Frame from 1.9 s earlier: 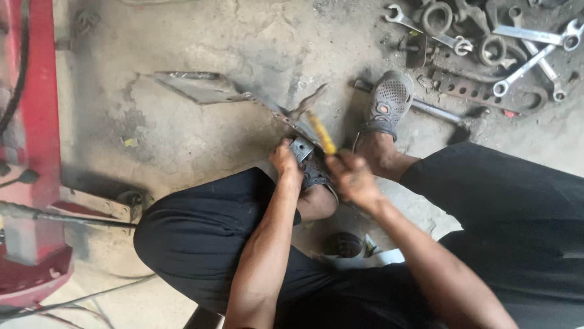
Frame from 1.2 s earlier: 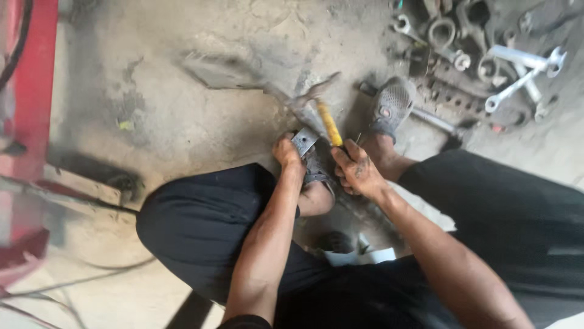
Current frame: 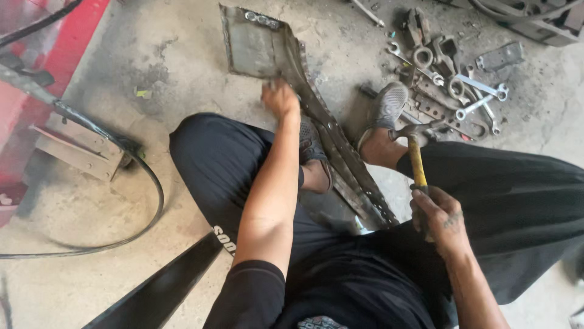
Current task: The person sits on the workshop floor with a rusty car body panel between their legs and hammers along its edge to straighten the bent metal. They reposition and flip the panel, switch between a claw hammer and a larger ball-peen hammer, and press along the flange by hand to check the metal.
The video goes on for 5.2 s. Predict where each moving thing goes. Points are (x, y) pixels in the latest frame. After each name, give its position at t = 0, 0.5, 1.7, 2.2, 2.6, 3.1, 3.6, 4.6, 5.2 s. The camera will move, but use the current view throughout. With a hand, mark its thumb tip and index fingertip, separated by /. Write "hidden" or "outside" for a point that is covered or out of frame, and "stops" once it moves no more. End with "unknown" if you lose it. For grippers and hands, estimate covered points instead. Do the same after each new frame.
rusty car body panel: (327, 130) (332, 136) (376, 122) (376, 123) (364, 131) (367, 130) (369, 126) stops
yellow-handled hammer: (417, 166) (381, 159) (415, 167) (423, 162) (407, 171) (408, 168) (411, 167) stops
small steel block with a hole: (273, 87) (282, 102) stops
left hand: (275, 71)/(269, 75) (282, 17)/(261, 36) (287, 17)/(257, 6) (261, 57)/(248, 43) (249, 65)/(245, 58) (244, 61)/(238, 60) (249, 60)/(244, 56) (247, 60)/(253, 55) (249, 59)/(254, 53)
right hand: (417, 193)/(411, 194) (383, 182)/(387, 166) (410, 197)/(405, 179) (414, 199)/(413, 178) (395, 209)/(398, 186) (397, 210)/(400, 181) (401, 206)/(404, 180) stops

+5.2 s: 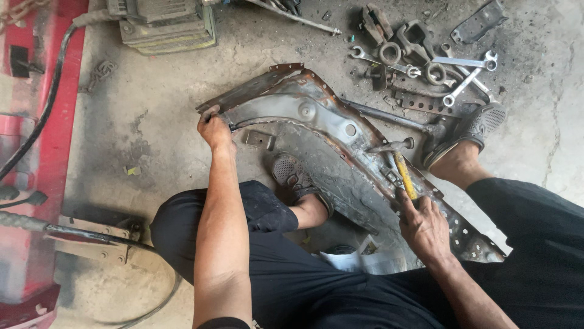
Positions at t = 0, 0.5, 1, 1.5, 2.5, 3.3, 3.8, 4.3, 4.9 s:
rusty car body panel: (351, 139) (357, 131) (358, 135) (361, 137) (366, 141) (350, 152) (347, 154) (352, 147) (356, 145)
yellow-handled hammer: (404, 174) (422, 159) (413, 152) (410, 154) (413, 155) (409, 176) (408, 179) (416, 173) (420, 169)
left hand: (215, 112)/(218, 105) (222, 97)/(223, 88) (240, 81)/(241, 84) (252, 77)/(253, 79) (241, 91)/(238, 81) (212, 133)/(214, 123) (269, 121)/(272, 118) (300, 139)/(315, 140) (317, 136)/(326, 136)
right hand: (405, 221)/(399, 189) (425, 201)/(415, 179) (420, 187)/(410, 174) (415, 187)/(408, 173) (407, 188)/(408, 183) (394, 225)/(406, 212) (389, 228)/(405, 215) (398, 222)/(412, 207) (407, 218)/(415, 200)

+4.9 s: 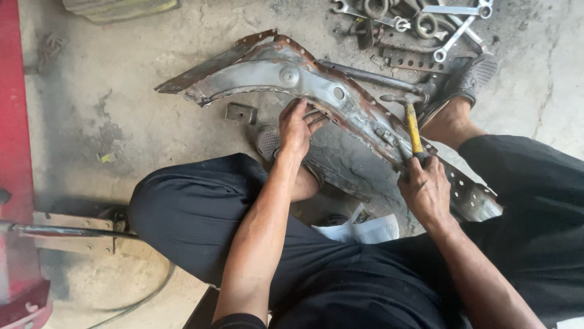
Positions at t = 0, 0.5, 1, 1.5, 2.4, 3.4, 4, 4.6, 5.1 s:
rusty car body panel: (345, 106) (334, 114) (329, 112) (328, 113) (334, 113) (332, 112) (339, 126) (328, 130) (328, 134)
yellow-handled hammer: (413, 128) (390, 123) (388, 114) (387, 115) (361, 119) (472, 91) (334, 137) (336, 141) (330, 143)
left hand: (302, 100)/(312, 99) (294, 102)/(299, 106) (292, 105)/(295, 102) (263, 98)/(261, 95) (195, 74)/(187, 66) (194, 82)/(185, 69) (189, 96)/(183, 84) (183, 111)/(176, 99) (186, 108)/(180, 96)
right hand: (401, 181)/(409, 161) (392, 162)/(391, 149) (385, 152)/(384, 141) (383, 152)/(381, 138) (365, 147)/(365, 150) (423, 114)/(427, 110) (339, 156)/(336, 156) (360, 149)/(360, 150) (335, 163)/(337, 169)

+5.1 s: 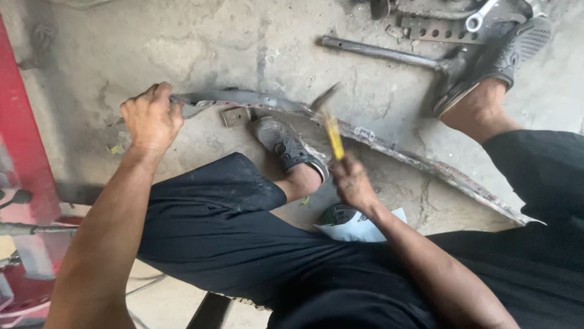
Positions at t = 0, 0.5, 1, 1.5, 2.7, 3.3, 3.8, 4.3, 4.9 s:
yellow-handled hammer: (334, 135) (436, 124) (379, 104) hidden hidden (406, 114) (386, 120) (382, 122) (384, 107)
small steel block with a hole: (236, 116) (236, 116) (236, 116) (236, 116) (236, 116) (236, 116) (236, 116) (241, 109) (291, 141)
left hand: (179, 105)/(170, 93) (182, 109)/(174, 97) (184, 96)/(176, 86) (185, 95)/(176, 86) (187, 92)/(180, 84) (186, 76)/(176, 68) (210, 119)/(212, 109) (237, 119)/(236, 107) (288, 123)/(282, 121)
right hand: (339, 157)/(342, 163) (407, 138)/(404, 140) (365, 142)/(368, 148) (543, 127)/(530, 122) (527, 128)/(513, 132) (393, 146)/(396, 153) (380, 153)/(390, 153) (378, 157)/(388, 155) (383, 146)/(386, 144)

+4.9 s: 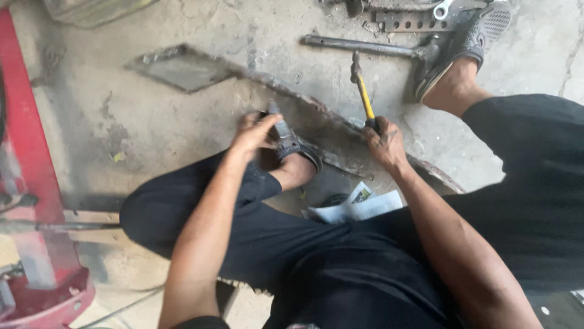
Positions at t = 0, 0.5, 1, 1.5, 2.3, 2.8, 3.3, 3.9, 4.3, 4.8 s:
yellow-handled hammer: (364, 94) (369, 97) (356, 105) (357, 98) (352, 98) (362, 85) (415, 74) (380, 65) (404, 53) (439, 35)
small steel block with a hole: (278, 122) (312, 126) (327, 124) (317, 127) (304, 128) (305, 129) (309, 131) stops
left hand: (277, 115)/(273, 116) (301, 110)/(308, 108) (323, 109)/(325, 109) (315, 115)/(316, 121) (296, 121)/(298, 124) (291, 118)/(295, 121) (296, 122)/(297, 123) (293, 126)/(296, 127) (295, 126)/(299, 126) (297, 121)/(302, 122)
right hand: (367, 129)/(370, 128) (367, 123)/(370, 122) (357, 133)/(364, 130) (361, 127)/(365, 124) (357, 128)/(361, 129) (365, 122)/(364, 130) (414, 111)/(404, 108) (388, 117)/(387, 98) (388, 113)/(387, 108) (426, 84)/(423, 85)

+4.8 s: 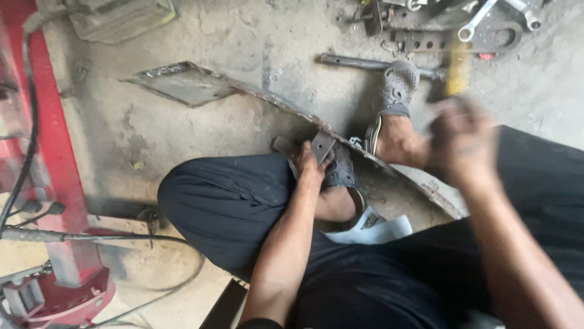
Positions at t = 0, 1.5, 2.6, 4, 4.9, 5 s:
yellow-handled hammer: (458, 66) (480, 82) (326, 128) (387, 102) (335, 129) (342, 133)
small steel block with a hole: (321, 147) (318, 146) (313, 150) (313, 144) (306, 150) (308, 144)
left hand: (308, 138)/(314, 138) (306, 137)/(310, 137) (303, 142)/(305, 140) (300, 137)/(305, 137) (293, 138)/(295, 139) (292, 136)/(288, 137)
right hand: (442, 116)/(438, 115) (465, 127)/(457, 116) (338, 166)/(339, 155) (397, 135)/(398, 119) (337, 153)/(346, 134) (347, 161)/(351, 148)

